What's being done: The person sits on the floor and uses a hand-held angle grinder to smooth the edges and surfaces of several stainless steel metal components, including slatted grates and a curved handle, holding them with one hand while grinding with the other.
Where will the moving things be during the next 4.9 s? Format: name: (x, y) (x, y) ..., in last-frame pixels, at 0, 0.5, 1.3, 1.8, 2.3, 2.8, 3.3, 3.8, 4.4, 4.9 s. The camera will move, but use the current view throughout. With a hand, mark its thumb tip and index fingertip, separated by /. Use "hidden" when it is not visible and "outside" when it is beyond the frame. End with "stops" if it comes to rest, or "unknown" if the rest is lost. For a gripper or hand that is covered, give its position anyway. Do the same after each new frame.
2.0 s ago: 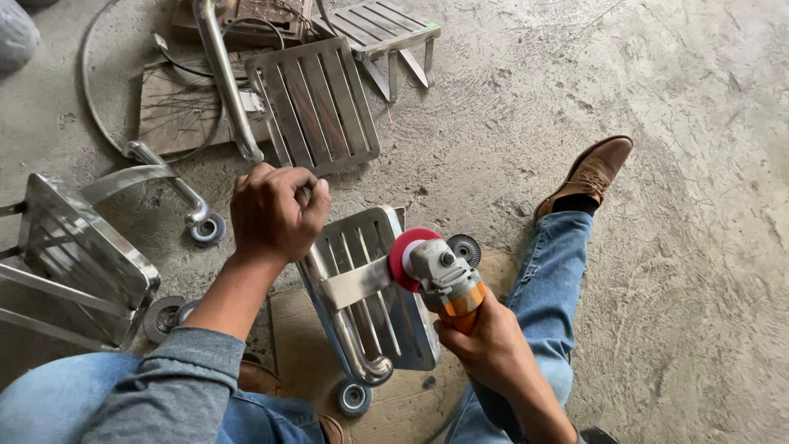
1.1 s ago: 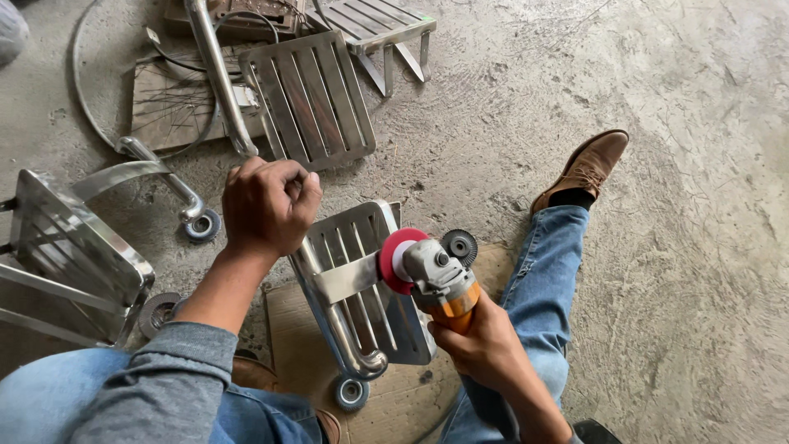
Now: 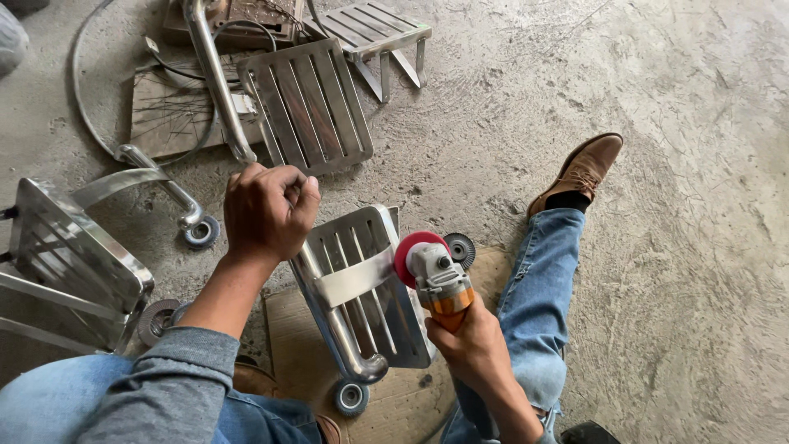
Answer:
orange angle grinder with red disc: (448, 296) (449, 287) (454, 302) (456, 300) (456, 285) (454, 275) (448, 274) (453, 278) (451, 302) (450, 304)
left hand: (311, 184)/(301, 206) (311, 184)/(300, 209) (326, 180)/(312, 207) (335, 186)/(323, 205) (331, 184)/(323, 200) (327, 180)/(316, 201) (319, 180)/(309, 202) (321, 183)/(314, 200) (341, 186)/(330, 187) (342, 186)/(331, 186)
right hand: (431, 322)/(452, 311) (434, 316)/(450, 298) (436, 330)/(454, 306) (438, 326)/(459, 308) (441, 312)/(455, 293) (439, 300)/(450, 290) (436, 300)/(447, 286) (432, 305)/(443, 287) (432, 331)/(445, 310) (430, 332)/(450, 305)

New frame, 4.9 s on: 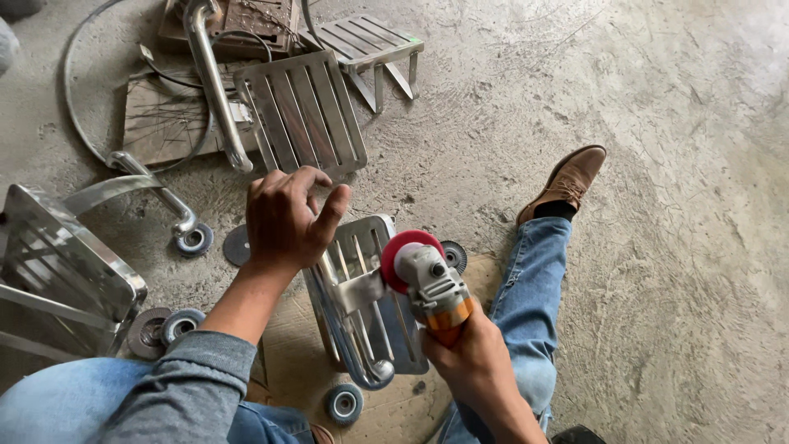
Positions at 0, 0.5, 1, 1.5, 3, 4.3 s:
orange angle grinder with red disc: (445, 310) (443, 308) (439, 317) (439, 333) (455, 316) (452, 336)
slatted steel footrest with curved tube: (366, 300) (366, 302) (360, 303) (353, 305) (350, 306) (351, 313)
left hand: (343, 194)/(330, 195) (344, 194)/(331, 194) (344, 194)/(332, 193) (345, 198)/(335, 192) (355, 199)/(345, 195) (376, 202)/(359, 194)
right hand: (426, 337)/(445, 311) (425, 335)/(451, 311) (420, 345)/(440, 310) (421, 363)/(439, 320) (435, 341)/(448, 312) (430, 365)/(450, 328)

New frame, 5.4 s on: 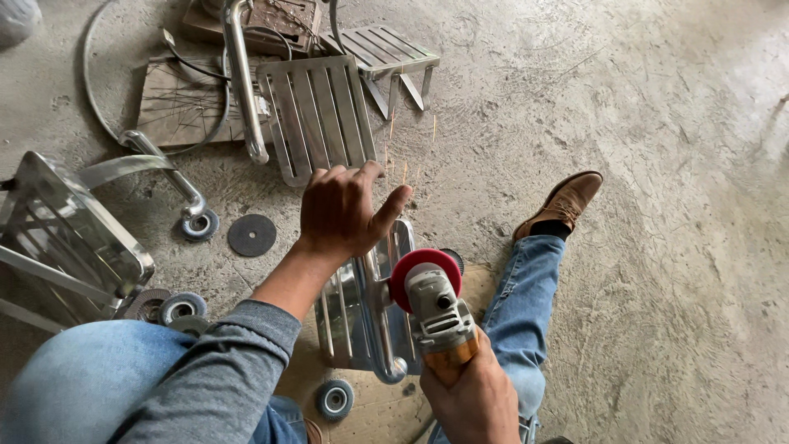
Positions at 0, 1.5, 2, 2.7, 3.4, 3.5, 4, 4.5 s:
orange angle grinder with red disc: (448, 340) (451, 313) (452, 306) (446, 298) (444, 333) (448, 327) (437, 338) (440, 334)
left hand: (404, 197)/(380, 178) (386, 197)/(365, 176) (387, 197)/(364, 169) (378, 197)/(358, 173) (380, 195)/(360, 170) (381, 193)/(360, 170) (384, 193)/(360, 168) (388, 193)/(360, 177)
right hand: (423, 366)/(463, 320) (425, 342)/(434, 324) (430, 331)/(437, 317) (427, 319)/(450, 313) (417, 353)/(440, 341) (419, 347)/(445, 338) (407, 359)/(446, 340) (414, 360)/(455, 330)

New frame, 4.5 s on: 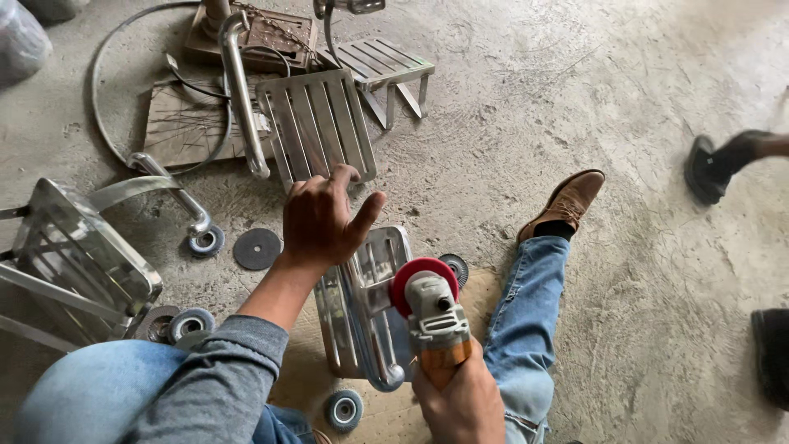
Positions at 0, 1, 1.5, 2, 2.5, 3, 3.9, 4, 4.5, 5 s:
orange angle grinder with red disc: (441, 339) (434, 356) (439, 349) (441, 344) (436, 345) (433, 341) (433, 338) (442, 331) (432, 305) (435, 315)
left hand: (379, 202)/(354, 187) (381, 204)/(356, 189) (379, 198)/(351, 184) (374, 201)/(351, 187) (362, 200)/(344, 188) (364, 201)/(347, 186) (328, 191)/(310, 210) (333, 192)/(311, 210) stops
right hand: (416, 366)/(456, 335) (406, 379)/(444, 345) (411, 377)/(446, 348) (416, 370)/(429, 352) (412, 373)/(429, 352) (410, 370)/(426, 348) (410, 361)/(437, 354) (421, 352)/(444, 340) (413, 329)/(431, 318) (411, 342)/(432, 331)

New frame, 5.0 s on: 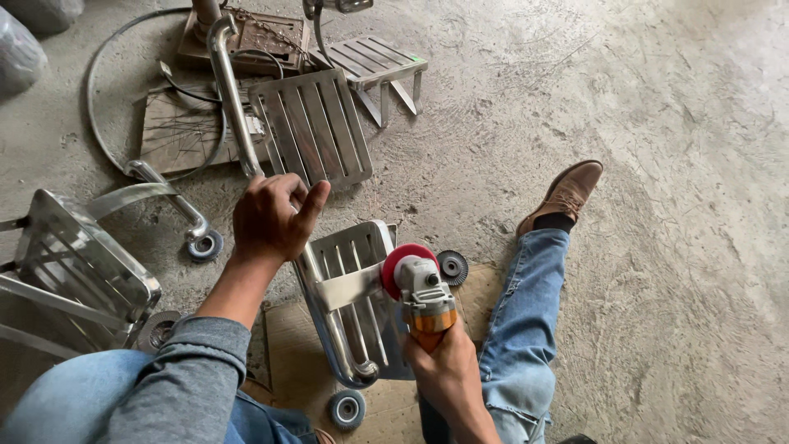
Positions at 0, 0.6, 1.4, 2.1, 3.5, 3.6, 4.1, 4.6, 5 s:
orange angle grinder with red disc: (432, 312) (427, 345) (441, 337) (445, 339) (429, 293) (430, 296) (433, 297) (437, 299) (443, 297)
left hand: (323, 189)/(303, 214) (363, 197)/(342, 210) (384, 200)/(365, 184) (393, 202)/(369, 186) (336, 191)/(312, 213) stops
right hand: (407, 340)/(429, 329) (402, 374)/(426, 344) (411, 363)/(443, 343) (415, 364)/(445, 343) (413, 318)/(439, 309) (413, 320)/(442, 314) (419, 324)/(444, 316) (422, 328)/(447, 321) (427, 325)/(454, 317)

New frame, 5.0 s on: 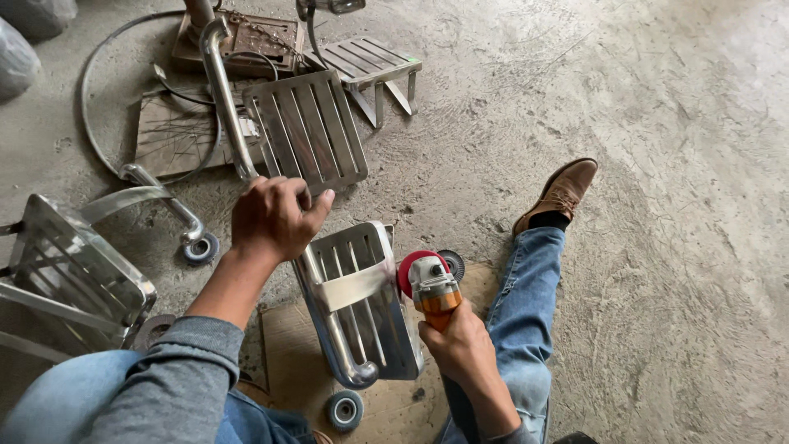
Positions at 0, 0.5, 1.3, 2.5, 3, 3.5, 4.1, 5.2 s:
orange angle grinder with red disc: (438, 297) (431, 298) (433, 297) (422, 285) (418, 289) (425, 290) (436, 296) (450, 344)
left hand: (328, 193)/(306, 212) (324, 192)/(301, 189) (329, 196)/(309, 205) (319, 195)/(294, 220) (316, 196)/(296, 218) (320, 192)/(299, 216) (338, 192)/(317, 219) (386, 198)/(377, 205)
right hand: (423, 326)/(449, 317) (418, 326)/(446, 321) (416, 320)/(444, 310) (410, 312)/(429, 297) (407, 314)/(426, 300) (412, 316)/(431, 304) (420, 320)/(438, 313) (423, 371)/(454, 336)

